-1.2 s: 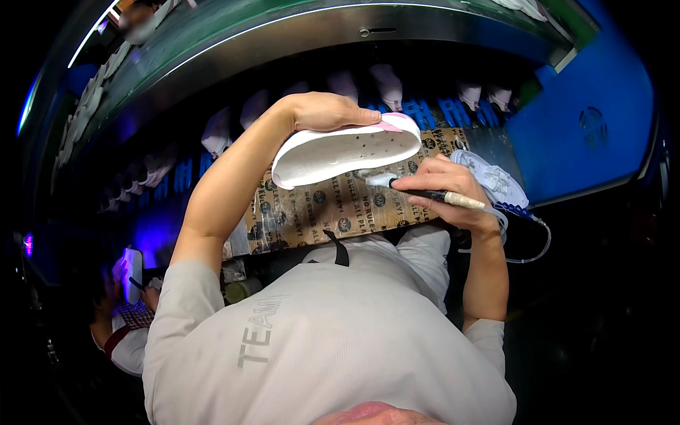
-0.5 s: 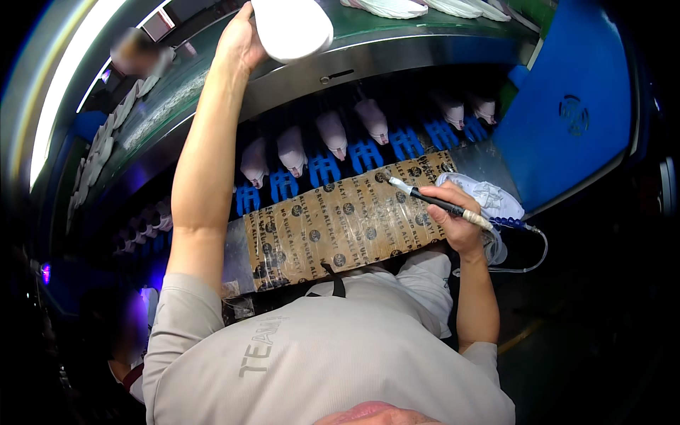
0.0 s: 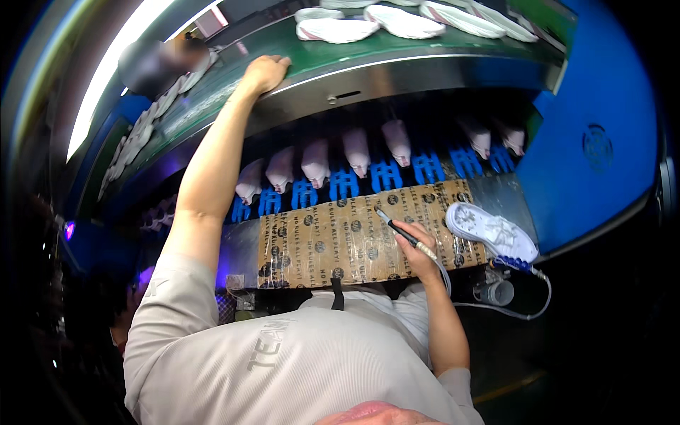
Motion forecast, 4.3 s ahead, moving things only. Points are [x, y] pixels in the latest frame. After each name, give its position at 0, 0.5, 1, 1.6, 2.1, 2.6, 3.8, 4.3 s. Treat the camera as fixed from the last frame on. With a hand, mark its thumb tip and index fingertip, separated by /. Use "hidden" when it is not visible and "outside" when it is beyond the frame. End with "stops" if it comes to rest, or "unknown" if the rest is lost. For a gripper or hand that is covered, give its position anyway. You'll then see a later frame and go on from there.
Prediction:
white shoe sole with pink trim: hidden [134, 146] [134, 146] [142, 142] [149, 126] [162, 146] [259, 232] [221, 214]
black-handled glue brush with hose: [406, 235] [394, 234] [396, 234] [402, 240] [398, 236] [395, 231] [300, 267] [304, 268]
left hand: [289, 58]/[284, 62] [294, 58]/[287, 60] [252, 72]/[242, 75] [153, 135]/[146, 130] [168, 133]/[153, 137] [144, 173]/[155, 153] [254, 213]/[284, 201] [222, 192]/[263, 176]
right hand: [398, 237]/[398, 223] [388, 237]/[385, 224] [391, 236]/[388, 224] [396, 243]/[398, 233] [393, 240]/[391, 228] [390, 236]/[388, 225] [295, 270]/[282, 259] [297, 275]/[283, 265]

